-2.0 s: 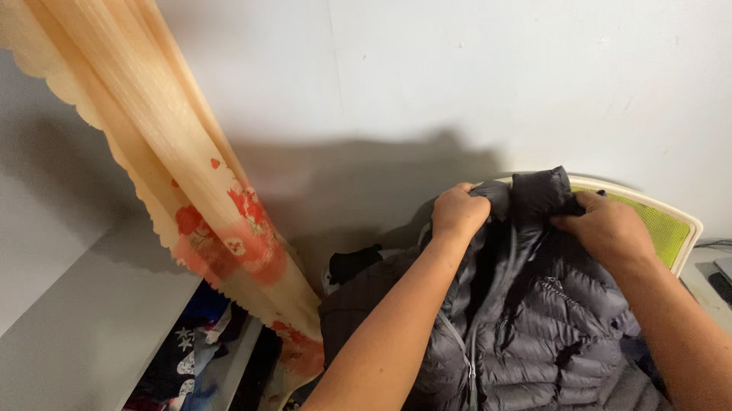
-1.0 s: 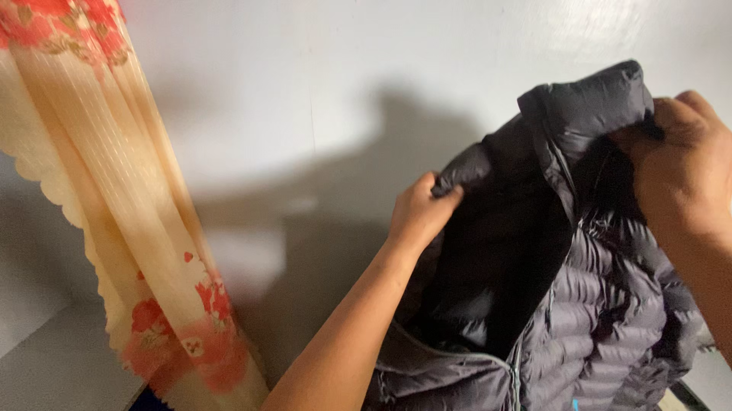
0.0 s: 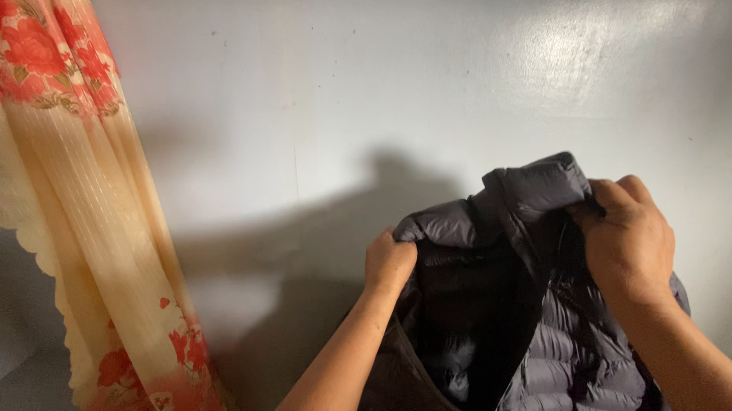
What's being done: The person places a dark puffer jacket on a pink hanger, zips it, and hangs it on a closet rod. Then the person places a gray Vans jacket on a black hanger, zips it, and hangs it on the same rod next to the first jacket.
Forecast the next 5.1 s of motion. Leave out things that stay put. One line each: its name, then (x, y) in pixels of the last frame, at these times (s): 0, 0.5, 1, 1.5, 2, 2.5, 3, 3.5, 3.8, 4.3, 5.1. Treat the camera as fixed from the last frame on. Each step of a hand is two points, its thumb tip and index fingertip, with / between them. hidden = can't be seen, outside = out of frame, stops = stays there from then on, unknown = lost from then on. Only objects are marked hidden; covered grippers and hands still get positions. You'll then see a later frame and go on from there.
dark puffer jacket: (532, 331) (512, 380) outside outside outside outside outside outside outside (431, 405) (421, 407)
pink hanger: hidden hidden hidden hidden (487, 372) (487, 372) (495, 393) (495, 389) (501, 333) (497, 374) (462, 406)
left hand: (401, 250)/(406, 246) (403, 270)/(404, 256) (423, 321)/(408, 309) (398, 343)/(386, 336) (420, 392)/(405, 381) (465, 405)/(433, 383) outside outside (445, 399)/(429, 375) (400, 297)/(386, 287) (471, 299)/(457, 298)
right hand: (569, 208)/(580, 192) (555, 237)/(561, 220) (501, 307)/(513, 280) (505, 361)/(500, 337) outside (492, 379)/(492, 366) (489, 395)/(512, 391) (492, 391)/(491, 387) (501, 322)/(499, 326) (515, 354)/(503, 349) (448, 356)/(447, 358)

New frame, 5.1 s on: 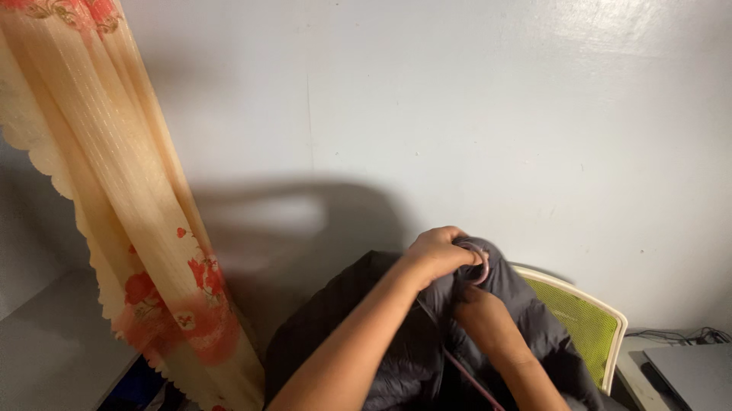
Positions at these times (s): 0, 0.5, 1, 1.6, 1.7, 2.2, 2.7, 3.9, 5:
dark puffer jacket: (423, 360) (425, 361) (429, 364) (427, 342) (429, 342) (447, 349) (454, 356) (466, 340) (544, 289)
pink hanger: (463, 360) (493, 333) (480, 324) (478, 290) (478, 290) (476, 282) (460, 265) (483, 241) (677, 93)
left hand: (488, 263)/(472, 260) (475, 309)/(457, 261) (450, 292)/(450, 257) (447, 282)/(441, 253) (446, 283)/(441, 255) (447, 291)/(453, 262) (437, 307)/(439, 277) (459, 261)/(453, 231) (558, 83)/(535, 71)
right hand: (455, 313)/(454, 315) (484, 291)/(485, 291) (465, 284)/(472, 273) (491, 337)/(537, 331) (496, 335)/(536, 325) (570, 285)/(574, 258) (470, 319)/(466, 297) (527, 263)/(513, 246) (695, 125)/(704, 108)

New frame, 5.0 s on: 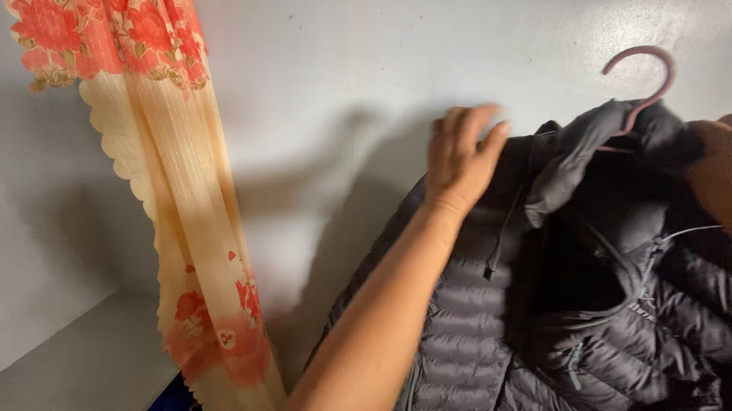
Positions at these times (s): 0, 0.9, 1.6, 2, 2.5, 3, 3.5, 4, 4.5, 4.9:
dark puffer jacket: (538, 308) (542, 306) (533, 325) (531, 329) (529, 339) (511, 364) (508, 378) (511, 374) (532, 349) (516, 350)
pink hanger: (623, 135) (614, 132) (552, 146) (552, 150) (560, 179) (547, 218) (546, 236) (541, 252) (572, 225) (545, 216)
left hand: (515, 128)/(501, 121) (482, 127)/(476, 134) (466, 142)/(484, 126) (474, 151)/(486, 134) (474, 190)/(468, 169) (421, 172)/(405, 200) (456, 217)/(439, 213) (451, 209)/(440, 210) (453, 195)/(439, 179) (477, 214)/(462, 185)
right hand: (657, 162)/(662, 148) (664, 174)/(651, 158) (645, 142)/(646, 142) (576, 161)/(607, 116) (564, 188)/(576, 162) (562, 234)/(554, 209) (550, 240)/(549, 232) (551, 198)/(547, 194) (585, 153)/(578, 155) (543, 141)/(544, 147)

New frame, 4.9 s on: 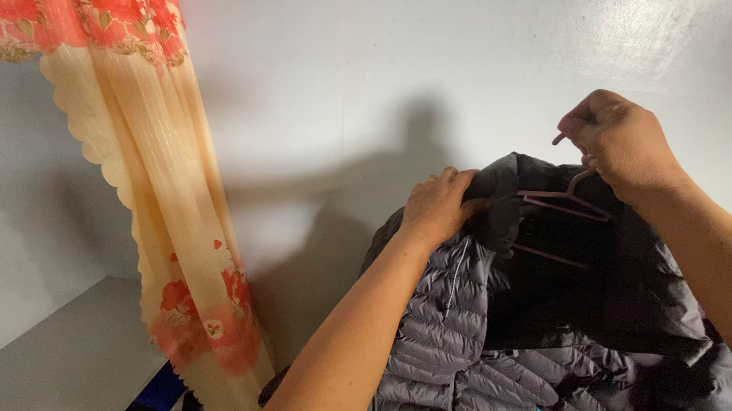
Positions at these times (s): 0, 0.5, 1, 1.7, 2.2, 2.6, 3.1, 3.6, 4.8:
dark puffer jacket: (526, 348) (522, 326) (508, 369) outside outside outside outside outside outside
pink hanger: (563, 208) (638, 90) (581, 163) (506, 288) (499, 292) (502, 301) (502, 302) (514, 319) (514, 319)
left hand: (488, 203)/(473, 172) (520, 98)/(485, 79) (492, 162)/(463, 148) (455, 275)/(445, 263) (453, 279)/(444, 260) (454, 292)/(446, 270) (454, 311)/(451, 271) (457, 361)/(451, 339) outside
right hand: (566, 125)/(566, 132) (586, 78)/(581, 84) (545, 156)/(548, 164) (515, 231)/(517, 225) (438, 406)/(441, 389) outside outside (446, 398)/(444, 392) outside

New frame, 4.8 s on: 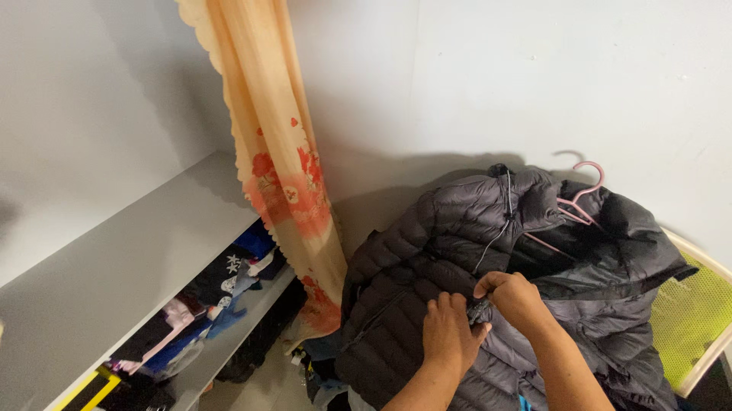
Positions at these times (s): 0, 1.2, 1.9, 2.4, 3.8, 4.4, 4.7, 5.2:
dark puffer jacket: (503, 314) (488, 329) (498, 326) (506, 326) (499, 336) (495, 336) (505, 336) (507, 340)
pink hanger: (570, 213) (570, 213) (570, 213) (570, 213) (570, 213) (540, 278) (568, 249) (565, 251)
left hand: (488, 329)/(462, 310) (490, 301)/(484, 281) (503, 303)/(502, 288) (495, 291)/(480, 272) (483, 337)/(479, 328) (506, 303)/(486, 246) (472, 215)/(470, 210) (446, 221)/(449, 211)
right hand: (491, 295)/(481, 292) (502, 284)/(496, 278) (501, 264)/(507, 260) (499, 281)/(496, 279) (530, 286)/(524, 280) (542, 245)/(540, 243) (590, 207)/(586, 207) (605, 218)/(601, 217)

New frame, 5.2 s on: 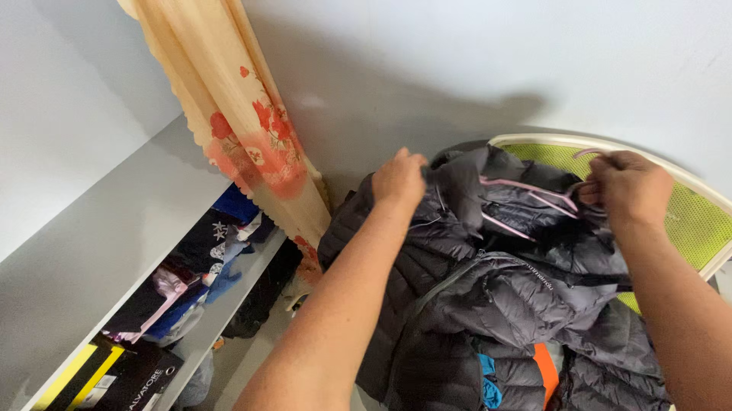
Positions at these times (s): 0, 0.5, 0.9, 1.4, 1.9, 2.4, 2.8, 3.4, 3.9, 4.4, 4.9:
dark puffer jacket: (480, 297) (483, 306) (480, 287) (475, 285) (476, 279) (469, 289) (458, 297) (454, 300) (455, 308) (462, 311) (459, 291)
pink hanger: (549, 201) (523, 221) (534, 171) (533, 191) (539, 193) (535, 201) (471, 229) stops
left hand: (418, 176)/(423, 163) (472, 173)/(473, 166) (508, 179)/(496, 134) (460, 281)/(456, 264) (466, 245)/(466, 233) (445, 289)/(455, 282) (445, 286)/(448, 278) (443, 298)/(445, 288) (457, 298)/(446, 284) (463, 300)/(453, 297) (482, 337)/(468, 328)
right hand: (596, 161)/(593, 160) (534, 201)/(543, 188) (560, 149)/(576, 136) (575, 156)/(578, 152) (578, 165)/(587, 154) (581, 169)/(585, 165) (502, 232)/(493, 236) (476, 287)/(474, 283) (467, 278)/(472, 276) (479, 263)/(481, 260) (518, 233)/(520, 232)

